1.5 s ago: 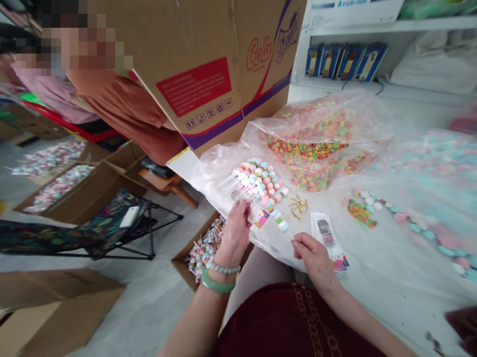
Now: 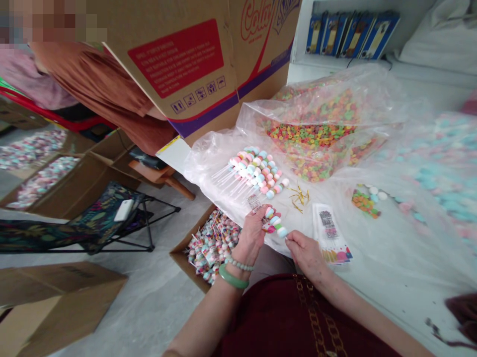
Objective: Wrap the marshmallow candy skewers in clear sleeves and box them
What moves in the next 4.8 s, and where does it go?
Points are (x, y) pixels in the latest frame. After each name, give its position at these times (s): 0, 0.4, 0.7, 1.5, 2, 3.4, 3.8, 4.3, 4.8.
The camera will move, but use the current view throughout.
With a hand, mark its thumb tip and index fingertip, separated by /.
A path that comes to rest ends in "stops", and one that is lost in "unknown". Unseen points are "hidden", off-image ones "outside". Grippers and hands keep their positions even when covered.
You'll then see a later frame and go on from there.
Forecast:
pastel marshmallow skewer: (277, 222) (276, 223) (286, 216) (285, 215) (283, 213) (293, 220) (294, 217) stops
clear printed sleeve: (263, 214) (263, 215) (250, 210) (276, 221) (276, 220) (263, 206) stops
left hand: (271, 206)/(270, 207) (275, 209)/(273, 212) (245, 200)/(255, 200) (287, 218)/(285, 220) (275, 208)/(274, 211) (259, 205)/(263, 206) (260, 205)/(265, 205) (259, 207)/(265, 206) (261, 206)/(268, 204)
right hand: (289, 241)/(289, 248) (287, 238)/(287, 245) (293, 235)/(295, 242) (288, 234)/(292, 239) (289, 232)/(289, 235) (307, 240)/(309, 247) (308, 237)/(307, 241) stops

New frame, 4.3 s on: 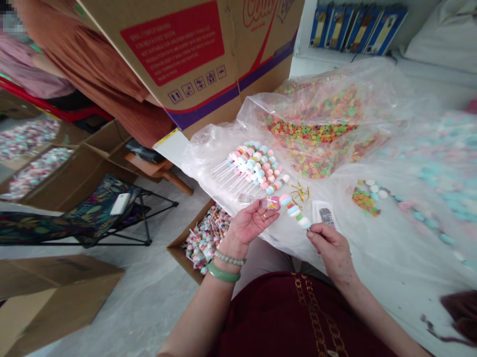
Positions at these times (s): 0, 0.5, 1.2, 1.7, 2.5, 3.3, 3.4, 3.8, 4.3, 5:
pastel marshmallow skewer: (295, 212) (294, 212) (290, 217) (288, 225) (290, 221) (291, 219) (291, 219) (292, 226) (288, 228) (287, 226)
clear printed sleeve: (264, 202) (264, 200) (259, 198) (260, 203) (267, 205) (276, 208) (276, 209) (279, 212) (274, 214) (271, 209)
left hand: (259, 202)/(264, 202) (260, 201)/(268, 199) (256, 197)/(262, 194) (257, 200)/(264, 199) (266, 202)/(273, 206) (284, 210)/(285, 212) (279, 208)/(283, 211) (287, 215)/(287, 219) (280, 210)/(281, 208) (276, 207)/(274, 203)
right hand: (307, 233)/(308, 237) (310, 233)/(308, 236) (309, 236)/(305, 238) (309, 241)/(304, 243) (308, 239)/(307, 241) (305, 237)/(305, 241) (306, 237)/(306, 240) (304, 246)/(305, 250) stops

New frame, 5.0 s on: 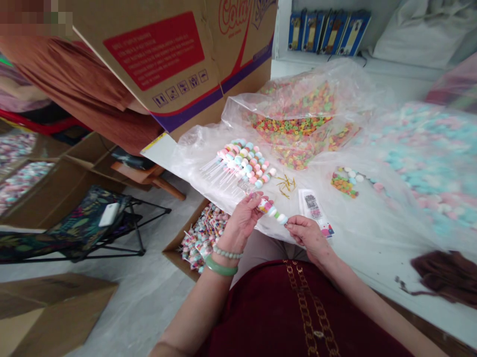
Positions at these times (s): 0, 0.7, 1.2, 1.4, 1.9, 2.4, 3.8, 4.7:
pastel marshmallow skewer: (274, 212) (269, 213) (273, 209) (272, 209) (272, 207) (273, 205) (262, 205) (259, 201)
clear printed sleeve: (258, 199) (256, 200) (260, 201) (262, 202) (262, 201) (269, 202) (259, 204) (260, 199)
left hand: (262, 197)/(261, 194) (260, 197)/(260, 196) (263, 197)/(264, 197) (267, 199)/(268, 199) (263, 194)/(268, 196) (272, 202)/(276, 202) (278, 206)/(283, 209) (259, 217)/(260, 227)
right hand: (287, 226)/(289, 230) (284, 229)/(280, 229) (289, 222)/(290, 224) (287, 226)/(289, 228) (290, 221)/(286, 227) (288, 219)/(285, 223) (277, 217)/(274, 221) (277, 202)/(275, 207)

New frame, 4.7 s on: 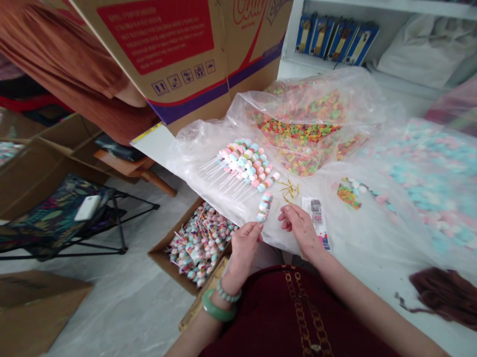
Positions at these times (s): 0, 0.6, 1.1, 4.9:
pastel marshmallow skewer: (264, 207) (246, 204) (257, 198) (305, 285)
clear printed sleeve: (265, 205) (246, 202) (258, 196) (305, 285)
gold twist tie: hidden hidden (284, 196) (277, 261)
left hand: (263, 224)/(263, 235) (246, 219)/(247, 227) (258, 212)/(259, 218) unknown
right hand: (283, 209)/(280, 214) (281, 222)/(280, 226) (280, 206)/(279, 209) (308, 249)/(303, 245)

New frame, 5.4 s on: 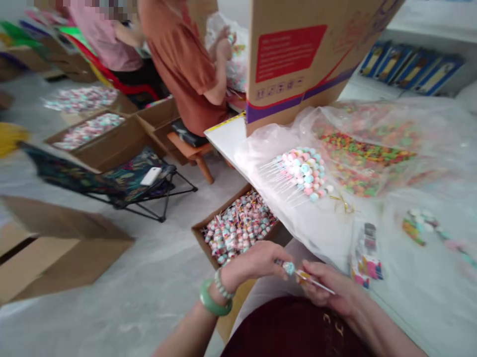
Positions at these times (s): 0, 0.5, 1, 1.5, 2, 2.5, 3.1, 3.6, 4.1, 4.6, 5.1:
pastel marshmallow skewer: (288, 268) (220, 229) hidden hidden hidden hidden hidden hidden hidden hidden hidden
clear printed sleeve: (287, 267) (220, 229) hidden hidden hidden hidden hidden hidden hidden hidden hidden
clear printed sleeve: (367, 251) (367, 251) (367, 251) (367, 251) (367, 251) (398, 253) (348, 237) (320, 220) (297, 206) (316, 204) (339, 211)
pastel marshmallow skewer: (322, 192) (322, 192) (322, 192) (322, 192) (322, 192) (322, 192) (322, 192) (318, 190) (332, 204) (340, 233) (351, 240)
left hand: (290, 280)/(292, 276) (232, 239)/(223, 231) (241, 238)/(227, 227) (237, 231)/(225, 224) (284, 229)/(283, 223) (374, 256)/(369, 250) (357, 236)/(352, 237) unknown
right hand: (298, 270)/(302, 282) (296, 259)/(297, 269) (294, 258)/(296, 267) (295, 263)/(294, 269) (378, 254)/(382, 249) (413, 268)/(405, 269) (351, 239)/(347, 247) (303, 201)/(300, 204) (351, 224)/(349, 225) (367, 263)/(363, 269) (380, 271)/(371, 270)

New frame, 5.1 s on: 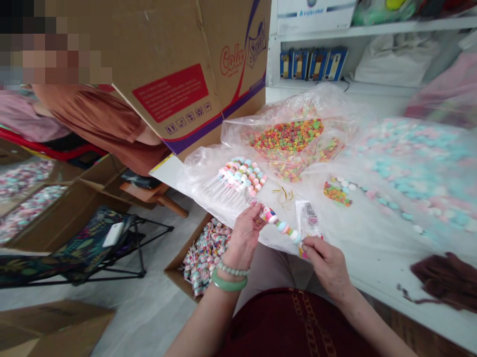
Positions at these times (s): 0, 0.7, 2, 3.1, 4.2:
clear printed sleeve: (260, 208) (268, 213) (261, 215) (268, 219) (262, 216)
pastel marshmallow skewer: (284, 228) (282, 227) (273, 230) (274, 229) (270, 226)
left hand: (262, 205)/(261, 205) (275, 215)/(277, 220) (266, 208)/(270, 214) (271, 211)/(276, 214) (265, 210)/(268, 212)
right hand: (304, 247)/(300, 248) (294, 245)/(295, 251) (285, 249)/(286, 250) (283, 243)/(283, 245) (282, 244)/(284, 246)

